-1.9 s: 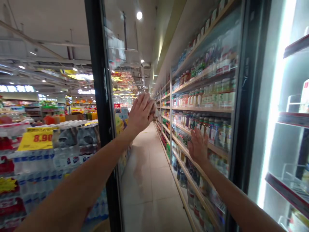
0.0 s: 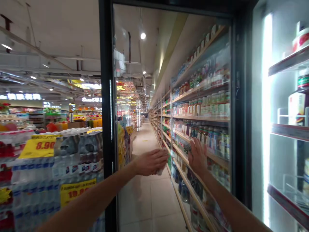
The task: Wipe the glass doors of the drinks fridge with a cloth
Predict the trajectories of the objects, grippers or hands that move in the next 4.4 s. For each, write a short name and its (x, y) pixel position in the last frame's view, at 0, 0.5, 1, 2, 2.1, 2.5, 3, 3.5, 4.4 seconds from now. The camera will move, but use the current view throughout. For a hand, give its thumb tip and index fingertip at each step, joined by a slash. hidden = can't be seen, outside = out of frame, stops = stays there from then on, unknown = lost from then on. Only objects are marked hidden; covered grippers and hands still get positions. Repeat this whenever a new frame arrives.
crumpled off-white cloth: (161, 164) (157, 131) (161, 137) (180, 115) (216, 104) (178, 103) (167, 104) (201, 130) (204, 147)
left hand: (158, 158)/(165, 150) (148, 143)/(148, 126) (146, 141)/(146, 127) (146, 140)/(146, 128) (145, 140)/(145, 128) (145, 141)/(145, 128) (146, 141)/(146, 129) (146, 141)/(146, 130) (145, 147)/(146, 135)
right hand: (190, 152)/(192, 142) (151, 140)/(151, 127) (170, 144)/(166, 136) (182, 123)/(177, 115) (202, 110)/(200, 99) (176, 111)/(172, 102) (169, 115)/(164, 107) (193, 141)/(191, 131) (196, 158)/(195, 147)

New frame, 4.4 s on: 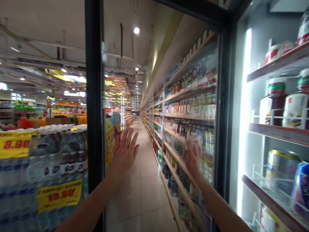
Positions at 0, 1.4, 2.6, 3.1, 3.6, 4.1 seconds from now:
crumpled off-white cloth: (192, 143) (196, 153) (148, 169) (145, 178) (153, 177) (200, 162)
left hand: (137, 144)/(138, 132) (131, 162)/(132, 152) (125, 179)/(128, 169) (125, 183)/(127, 171) stops
right hand: (185, 153)/(184, 143) (186, 163)/(186, 152) (152, 178)/(147, 169) (150, 187)/(141, 180) (152, 189)/(145, 181) (193, 163)/(194, 153)

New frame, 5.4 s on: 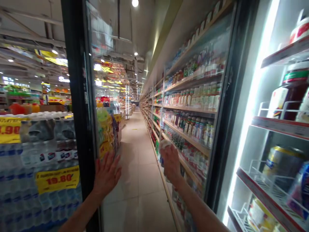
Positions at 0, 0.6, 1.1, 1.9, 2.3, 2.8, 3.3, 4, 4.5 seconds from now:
crumpled off-white cloth: (167, 148) (185, 131) (177, 122) (150, 167) (159, 163) (153, 171) (158, 196) (207, 178) (180, 201)
left hand: (120, 166)/(119, 157) (120, 167)/(119, 157) (121, 169)/(121, 156) (122, 169)/(117, 158) (125, 179)/(119, 171) (129, 193)/(124, 191) (130, 206)/(127, 196) (123, 224)/(120, 218) (130, 228)/(125, 230)
right hand: (172, 156)/(167, 147) (181, 141)/(179, 131) (170, 133)/(168, 122) (160, 171)/(151, 166) (160, 172)/(156, 163) (160, 179)/(152, 173) (163, 203)/(156, 199) (202, 186)/(203, 176) (178, 210)/(176, 204)

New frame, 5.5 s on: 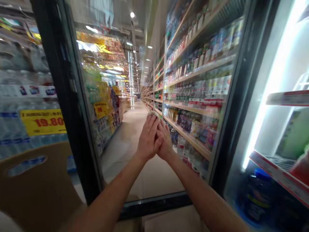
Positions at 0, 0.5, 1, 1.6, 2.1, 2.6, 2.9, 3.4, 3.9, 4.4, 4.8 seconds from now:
crumpled off-white cloth: (154, 121) (128, 106) (133, 105) (143, 130) (155, 149) (141, 104) (158, 124) (157, 98) (157, 143) (127, 125) (128, 117)
left hand: (161, 138)/(159, 121) (138, 112)/(134, 98) (141, 116)/(141, 104) (140, 140)/(149, 133) (145, 149)/(156, 147) (146, 125)/(152, 116) (154, 134)/(162, 128) (157, 114)/(163, 107) (147, 139)/(157, 139) (124, 137)/(133, 130) (128, 134)/(136, 125)
right hand: (156, 139)/(152, 130) (178, 131)/(182, 118) (180, 131)/(184, 119) (179, 131)/(182, 119) (179, 131)/(181, 119) (179, 131)/(182, 119) (179, 131)/(182, 119) (181, 131)/(183, 121) (180, 131)/(182, 120) stops

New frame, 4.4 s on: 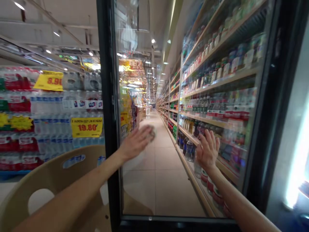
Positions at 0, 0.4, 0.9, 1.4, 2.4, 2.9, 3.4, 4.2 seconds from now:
crumpled off-white cloth: (149, 133) (151, 127) (181, 135) (187, 139) (183, 127) (200, 136) (229, 142) (227, 135)
left hand: (147, 145)/(154, 139) (151, 142)/(157, 134) (174, 144)/(182, 138) (186, 151)/(194, 143) (161, 145)/(162, 132) stops
right hand: (199, 144)/(200, 134) (200, 144)/(201, 133) (201, 144)/(203, 133) (201, 145)/(206, 133) (183, 138)/(182, 134) (198, 145)/(193, 135) (213, 149)/(217, 138) (218, 142)/(219, 131)

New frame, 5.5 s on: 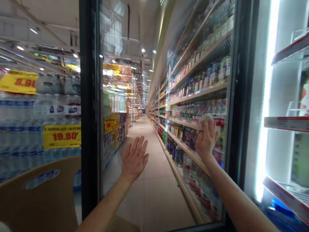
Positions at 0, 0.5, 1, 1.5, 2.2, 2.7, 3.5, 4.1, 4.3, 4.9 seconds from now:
crumpled off-white cloth: (206, 123) (216, 123) (212, 118) (200, 114) (186, 120) (207, 121) (209, 137) (175, 148) (202, 149) (192, 152)
right hand: (199, 132)/(201, 121) (205, 129)/(211, 118) (203, 124)/(210, 114) (194, 126)/(198, 114) (183, 129)/(181, 117) (195, 131)/(198, 120) (197, 146)/(201, 135) (178, 158)/(175, 147) (194, 158)/(197, 147) (190, 163)/(190, 151)

